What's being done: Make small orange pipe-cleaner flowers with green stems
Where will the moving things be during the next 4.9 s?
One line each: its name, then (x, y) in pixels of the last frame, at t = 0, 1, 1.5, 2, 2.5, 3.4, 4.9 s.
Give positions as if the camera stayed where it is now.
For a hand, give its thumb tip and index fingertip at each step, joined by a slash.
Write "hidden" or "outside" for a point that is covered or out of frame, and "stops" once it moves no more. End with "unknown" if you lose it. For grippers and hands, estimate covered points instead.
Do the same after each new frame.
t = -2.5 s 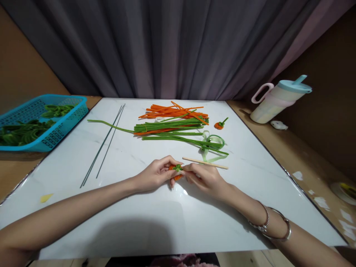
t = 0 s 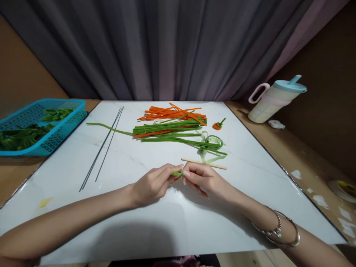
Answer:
orange pipe-cleaner flower with green stem: (177, 174) (178, 175) (177, 187) (179, 187) (182, 180) (179, 177) (177, 185)
left hand: (172, 176)/(186, 169) (172, 161)/(176, 169) (177, 176)/(168, 189) (179, 179)/(171, 187) (178, 173)/(173, 182) (175, 178)/(174, 184) (176, 177)/(173, 184)
right hand: (182, 170)/(186, 182) (183, 172)/(187, 181) (179, 181)/(187, 188) (180, 177)/(186, 185) (182, 171)/(186, 180) (185, 177)/(182, 182) (179, 177)/(182, 183)

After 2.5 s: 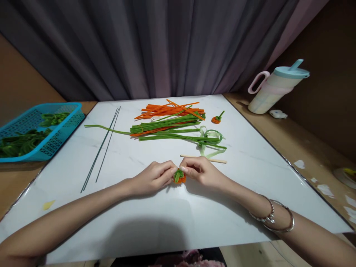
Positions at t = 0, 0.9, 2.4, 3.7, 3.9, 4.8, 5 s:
left hand: (176, 170)/(171, 179) (173, 175)/(173, 181) (175, 173)/(172, 181) (172, 166)/(169, 174) (173, 167)/(170, 175) (174, 184)/(178, 169) (176, 183)/(177, 167)
right hand: (180, 168)/(184, 176) (182, 173)/(181, 179) (177, 174)/(181, 179) (180, 176)/(177, 175) (182, 174)/(179, 176) (189, 178)/(180, 174) (189, 178)/(180, 174)

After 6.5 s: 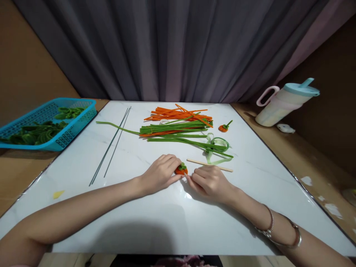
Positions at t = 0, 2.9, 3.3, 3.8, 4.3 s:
orange pipe-cleaner flower with green stem: (181, 170) (175, 157) (177, 159) stops
left hand: (184, 174)/(183, 167) (180, 170)/(178, 158) (180, 164)/(179, 163) stops
right hand: (189, 175)/(197, 186) (178, 151)/(183, 150) (179, 156)/(178, 153) stops

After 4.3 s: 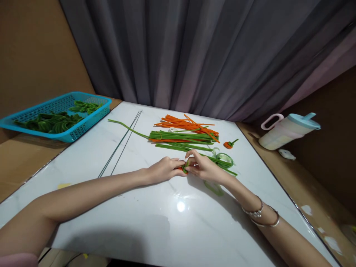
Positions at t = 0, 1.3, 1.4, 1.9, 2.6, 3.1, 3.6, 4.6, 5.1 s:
right hand: (186, 168)/(186, 161) (190, 167)/(188, 171) (190, 169)/(187, 173) (192, 177)/(188, 185) (194, 173)/(189, 179) (198, 184)/(187, 181) (191, 170)/(185, 173) (193, 170)/(187, 175) (200, 180)/(187, 181)

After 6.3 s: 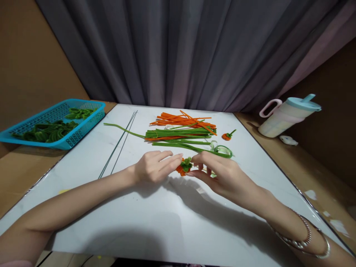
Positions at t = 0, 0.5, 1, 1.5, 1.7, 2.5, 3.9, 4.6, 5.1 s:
orange pipe-cleaner flower with green stem: (185, 167) (182, 166) (179, 168) (172, 180) (172, 180) (172, 184) (173, 183) stops
left hand: (177, 166)/(184, 162) (176, 169)/(181, 167) (174, 168)/(180, 165) (167, 178)/(182, 170) (159, 178)/(175, 171) (171, 185)/(169, 183) (177, 186)/(170, 189) (177, 187)/(170, 192) (173, 186)/(170, 190)
right hand: (193, 170)/(192, 167) (190, 175)/(185, 172) (189, 180)/(185, 162) (183, 175)/(184, 172) (184, 176)/(181, 176) (176, 181)/(176, 182) (177, 183)/(177, 184) (180, 185)/(178, 186) (182, 189)/(187, 194)

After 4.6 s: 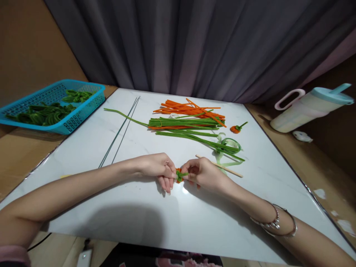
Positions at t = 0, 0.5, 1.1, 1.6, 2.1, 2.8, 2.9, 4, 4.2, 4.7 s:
orange pipe-cleaner flower with green stem: (179, 176) (180, 175) (179, 173) (178, 172) (179, 168) (179, 171) stops
left hand: (182, 180)/(174, 183) (178, 178)/(174, 182) (180, 179)/(174, 181) (175, 174)/(178, 168) (172, 168)/(177, 166) (174, 172)/(177, 169) stops
right hand: (184, 177)/(183, 178) (187, 181)/(191, 187) (187, 179)/(188, 183) (185, 181)/(188, 178) (188, 174)/(189, 174) (187, 172)/(182, 172) (187, 172)/(182, 172) (187, 174)/(185, 176) (188, 173)/(185, 175) (189, 171)/(186, 170)

